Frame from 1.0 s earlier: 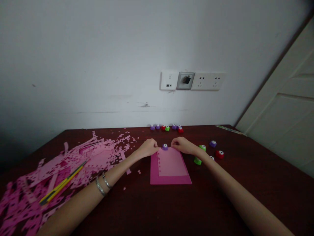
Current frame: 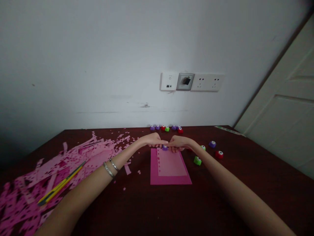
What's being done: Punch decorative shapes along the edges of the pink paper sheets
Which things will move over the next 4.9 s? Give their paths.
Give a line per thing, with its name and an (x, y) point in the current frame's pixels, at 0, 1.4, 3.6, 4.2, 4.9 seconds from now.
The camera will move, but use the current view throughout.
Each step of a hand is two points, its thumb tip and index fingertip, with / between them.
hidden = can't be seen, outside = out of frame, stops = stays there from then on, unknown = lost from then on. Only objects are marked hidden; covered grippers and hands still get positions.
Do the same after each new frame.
light pink paper sheet: (171, 162) (172, 162) (170, 168) stops
purple craft punch: (164, 147) (164, 147) (200, 139) stops
purple craft punch: (152, 128) (152, 128) (152, 128) (153, 127) (162, 130)
left hand: (169, 143)/(160, 148) (185, 191)/(173, 166) (152, 130)/(150, 128) (156, 130)/(152, 130) (163, 135)/(162, 133)
right hand: (163, 146)/(172, 152) (167, 150)/(166, 147) (182, 137)/(183, 138) (178, 139)/(179, 141) (168, 135)/(166, 138)

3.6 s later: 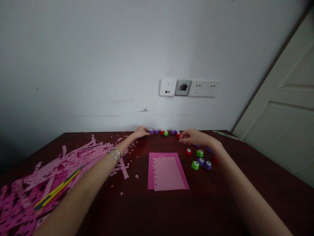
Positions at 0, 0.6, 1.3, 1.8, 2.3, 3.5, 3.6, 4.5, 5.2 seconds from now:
purple craft punch: (151, 132) (152, 131) (160, 135) (163, 138) (164, 144) (164, 153) stops
left hand: (151, 135)/(149, 133) (155, 134)/(151, 134) (162, 139)/(160, 138) (164, 142)/(165, 138) (163, 147)/(165, 146) (162, 155)/(161, 156) (161, 154)/(160, 154) (155, 160)/(152, 160) (155, 159)/(152, 159)
right hand: (180, 142)/(181, 143) (176, 144)/(177, 145) (166, 140)/(164, 143) (166, 143)/(162, 144) (167, 148)/(164, 147) (169, 156)/(167, 157) (169, 155)/(168, 155) (174, 160)/(174, 159) (174, 157)/(174, 159)

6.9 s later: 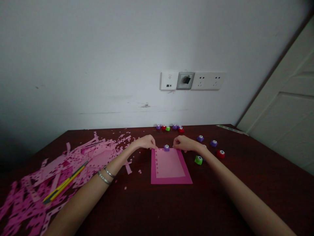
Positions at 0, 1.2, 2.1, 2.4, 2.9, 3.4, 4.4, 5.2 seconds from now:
purple craft punch: (166, 148) (166, 148) (167, 149) (167, 149) (166, 149) (166, 149) (171, 148) (176, 142)
left hand: (157, 148)/(154, 150) (163, 140)/(158, 146) (172, 149)/(162, 152) (172, 148)/(163, 151) (171, 147)/(161, 150) (172, 181)/(165, 157) stops
right hand: (174, 147)/(176, 149) (165, 141)/(171, 148) (165, 147)/(174, 153) (164, 147)/(174, 153) (166, 147)/(175, 151) (166, 144)/(174, 148) (173, 151)/(171, 148) (177, 145)/(176, 142)

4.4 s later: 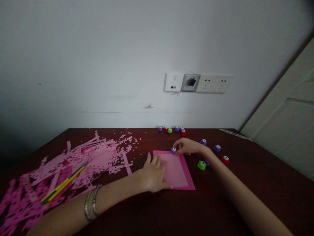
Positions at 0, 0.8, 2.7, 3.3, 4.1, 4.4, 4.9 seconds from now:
purple craft punch: (174, 151) (178, 145) (211, 140) stops
purple craft punch: (160, 128) (160, 128) (160, 128) (160, 128) (159, 128) (163, 134) (169, 150)
right hand: (175, 155)/(173, 151) (180, 148)/(179, 146) (165, 132)/(165, 133) (162, 131)/(162, 133) (161, 131)/(163, 133) (165, 136)/(164, 136) (171, 152)/(169, 151)

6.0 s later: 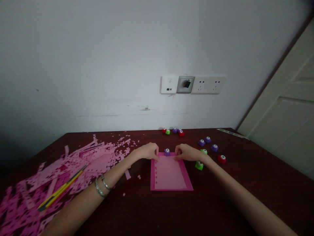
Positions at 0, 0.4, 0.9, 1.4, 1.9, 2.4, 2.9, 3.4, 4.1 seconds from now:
left hand: (159, 161)/(156, 158) (156, 160)/(155, 160) (155, 157)/(154, 158) (155, 156)/(153, 156) (155, 154)/(153, 154) (155, 153)/(153, 154) (164, 151)/(163, 147) (169, 154)/(167, 152) (160, 146)/(163, 144)
right hand: (176, 158)/(177, 157) (178, 157)/(177, 159) (176, 156)/(176, 158) (175, 154)/(174, 157) (175, 152)/(174, 155) (174, 152)/(173, 155) (174, 149)/(173, 151) (175, 150)/(173, 152) (168, 147)/(176, 156)

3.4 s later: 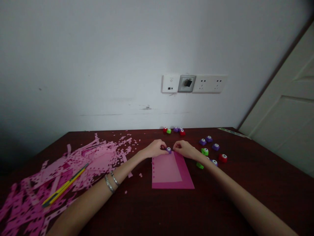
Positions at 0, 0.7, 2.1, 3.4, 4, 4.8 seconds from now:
left hand: (170, 153)/(168, 151) (161, 145)/(164, 143) (172, 152)/(164, 153) (171, 151)/(161, 152) (170, 170)/(166, 158) (175, 188)/(169, 164)
right hand: (176, 149)/(174, 151) (169, 146)/(177, 154) (166, 152)/(173, 154) (167, 151)/(174, 153) (170, 154)/(170, 150) (171, 151)/(169, 149)

